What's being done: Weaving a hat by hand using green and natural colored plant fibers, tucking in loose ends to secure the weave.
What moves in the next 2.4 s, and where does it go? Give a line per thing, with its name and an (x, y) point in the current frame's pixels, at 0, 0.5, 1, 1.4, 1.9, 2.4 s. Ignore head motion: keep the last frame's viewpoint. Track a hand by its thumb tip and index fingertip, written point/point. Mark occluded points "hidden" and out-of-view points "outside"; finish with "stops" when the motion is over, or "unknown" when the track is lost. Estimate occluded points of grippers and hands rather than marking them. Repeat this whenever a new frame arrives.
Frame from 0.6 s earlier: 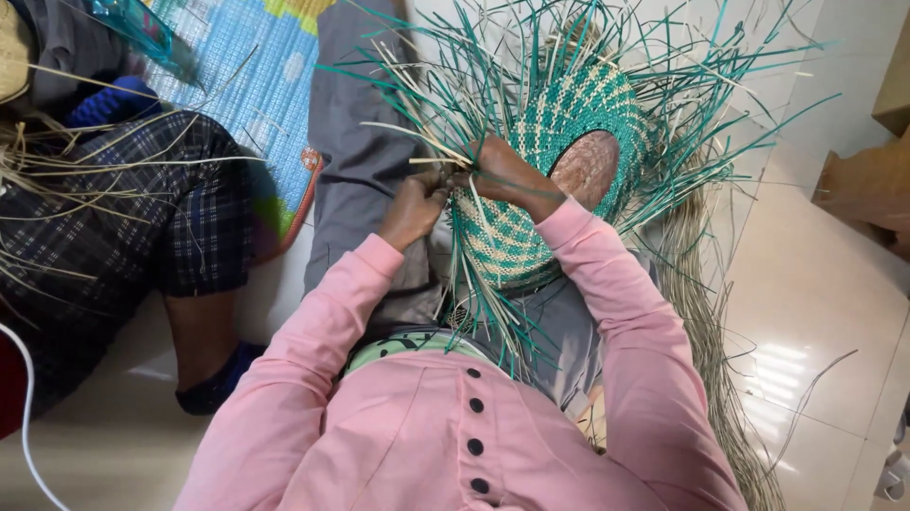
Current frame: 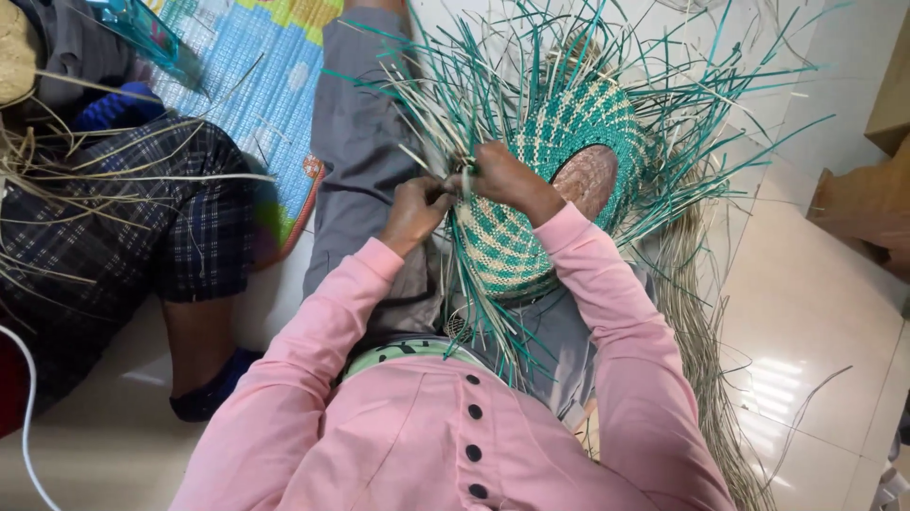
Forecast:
green and natural woven straw hat: (549, 186) (551, 194) (544, 201) (543, 200) (550, 204) (557, 209)
left hand: (449, 196)/(450, 194) (452, 205)/(444, 217) (446, 214)/(448, 220) (455, 209)/(446, 223) (455, 212)/(445, 224) (467, 222)/(464, 227)
right hand: (456, 181)/(470, 178) (472, 203)/(457, 201) (452, 205)/(465, 199) (462, 212)/(449, 193) (455, 205)/(470, 198) (468, 215)/(465, 203)

